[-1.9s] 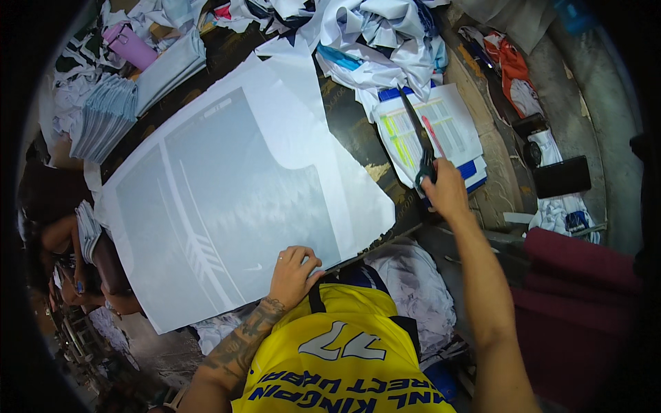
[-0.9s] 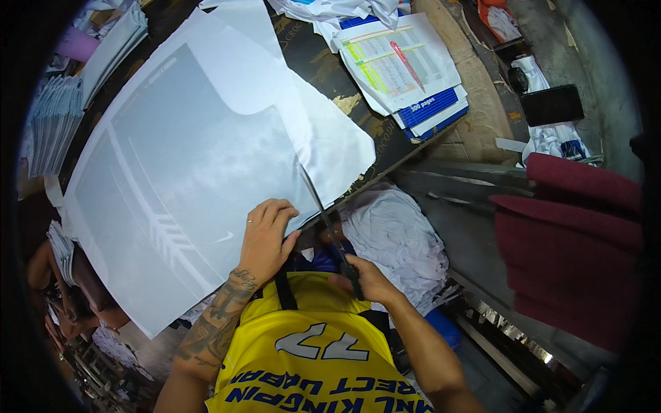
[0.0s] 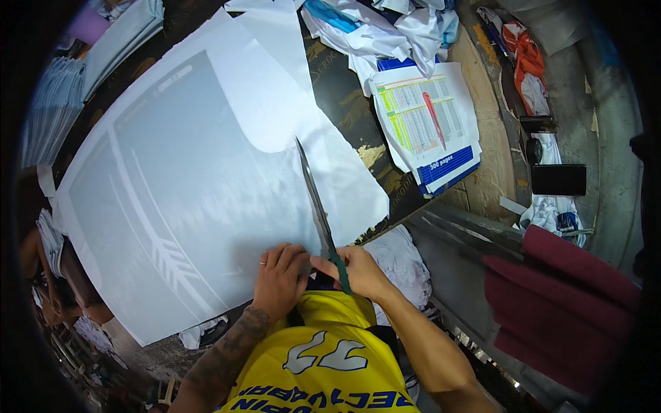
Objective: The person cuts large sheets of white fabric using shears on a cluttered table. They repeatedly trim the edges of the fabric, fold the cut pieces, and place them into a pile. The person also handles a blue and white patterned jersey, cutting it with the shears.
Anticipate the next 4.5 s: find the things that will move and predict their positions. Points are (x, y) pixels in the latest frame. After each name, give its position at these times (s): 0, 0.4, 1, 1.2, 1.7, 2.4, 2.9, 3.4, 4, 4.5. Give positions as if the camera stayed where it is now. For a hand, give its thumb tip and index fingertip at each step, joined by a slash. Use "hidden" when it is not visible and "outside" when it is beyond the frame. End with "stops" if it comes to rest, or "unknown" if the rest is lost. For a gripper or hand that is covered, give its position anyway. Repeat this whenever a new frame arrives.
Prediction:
large green-handled shears: (324, 227) (380, 211) (359, 149) (358, 164) (322, 203) (261, 153) (237, 103) (263, 39) (240, 42) (200, 62)
left hand: (304, 278)/(307, 261) (246, 138)/(249, 126) (320, 231)/(308, 206) (315, 235)/(307, 212) (292, 257)/(296, 239) (289, 264)/(296, 258) (284, 240)/(286, 232) (225, 101)/(212, 81) (225, 100)/(213, 80) (233, 97)/(218, 76)
right hand: (308, 262)/(335, 277) (391, 243)/(415, 242) (394, 175)/(408, 151) (390, 198)/(407, 179) (331, 252)/(361, 247) (246, 189)/(280, 208) (217, 124)/(251, 146) (290, 44)/(311, 37) (273, 41)/(289, 24) (218, 66)/(242, 40)

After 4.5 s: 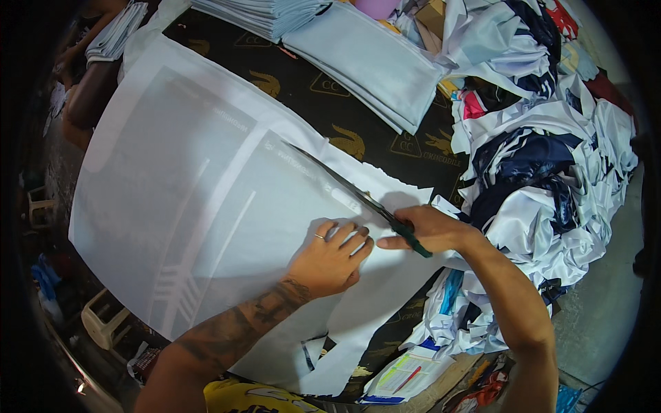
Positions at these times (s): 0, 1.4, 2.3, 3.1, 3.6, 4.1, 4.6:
large green-handled shears: (374, 205) (251, 110) (401, 335) (195, 357) (174, 345) (156, 317) (119, 272)
grey printed fabric panel: (217, 217) (217, 217) (278, 208) (283, 245) (289, 243) (293, 257) (293, 257)
white fabric offcut: hidden hidden hidden hidden hidden (83, 226) (138, 173)
left hand: (354, 267)/(369, 242) (246, 317)/(256, 308) (356, 341)/(382, 311) (165, 322)/(169, 319) (165, 325)/(167, 328) (70, 280)/(78, 275) (133, 214)/(129, 192)
right hand: (380, 248)/(408, 237) (236, 145)/(286, 141) (349, 371)/(371, 378) (186, 381)/(204, 366) (162, 358)/(181, 366) (143, 335)/(165, 346) (98, 272)/(96, 273)

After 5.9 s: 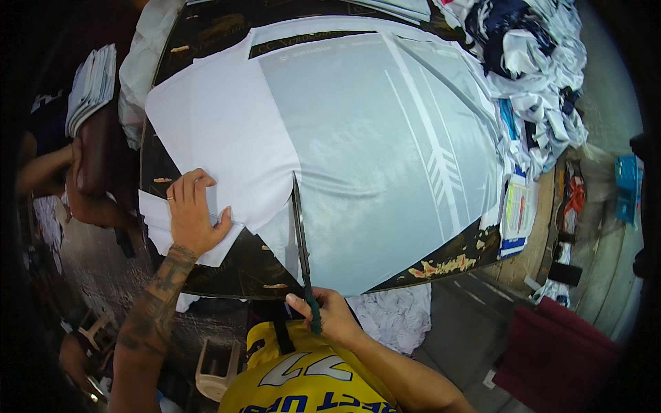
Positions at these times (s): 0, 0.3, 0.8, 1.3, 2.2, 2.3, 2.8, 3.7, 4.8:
large green-handled shears: (304, 258) (318, 232) (308, 186) (287, 132) (456, 313) (455, 319) (449, 296) (410, 320) (374, 291)
grey printed fabric panel: (387, 155) (387, 155) (387, 155) (387, 155) (387, 155) (387, 155) (369, 144) (325, 160) (330, 173)
white fabric offcut: (217, 139) (217, 147) (215, 142) (215, 141) (448, 102) (466, 90) (540, 128) stops
left hand: (224, 211)/(210, 181) (224, 215)/(210, 184) (228, 220)/(212, 192) (235, 227)/(217, 197) (466, 74)/(462, 58) (483, 73)/(479, 59) (372, 239)/(345, 209) (385, 219)/(394, 199) (335, 294)/(351, 277)
right hand: (285, 297)/(299, 310) (309, 277)/(321, 285) (302, 225)/(329, 245) (273, 152)/(302, 181) (437, 328)/(429, 342) (438, 332)/(430, 346) (435, 315)/(433, 326) (408, 350)/(413, 348) (362, 324)/(373, 328)

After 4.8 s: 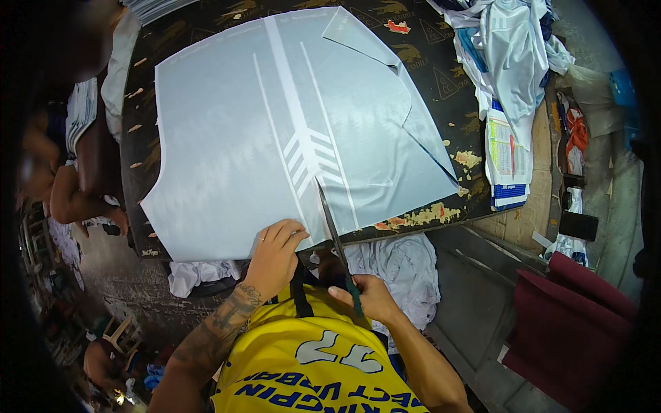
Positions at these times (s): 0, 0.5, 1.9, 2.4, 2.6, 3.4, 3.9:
large green-handled shears: (340, 251) (327, 207) (336, 91) (472, 164) (471, 174) stops
grey printed fabric panel: (294, 139) (294, 139) (294, 139) (370, 127) (397, 85) (153, 212) (249, 155)
left hand: (292, 253)/(305, 234) (294, 257)/(306, 239) (282, 110)/(279, 104) (348, 11)/outside outside (98, 64)/(93, 58) (247, 29)/(249, 19)
right hand: (327, 287)/(346, 294) (313, 241)/(332, 257) (319, 98)/(339, 115) (458, 191)/(472, 183) (351, 162)/(371, 137) (256, 277)/(258, 269) (333, 229)/(339, 221)

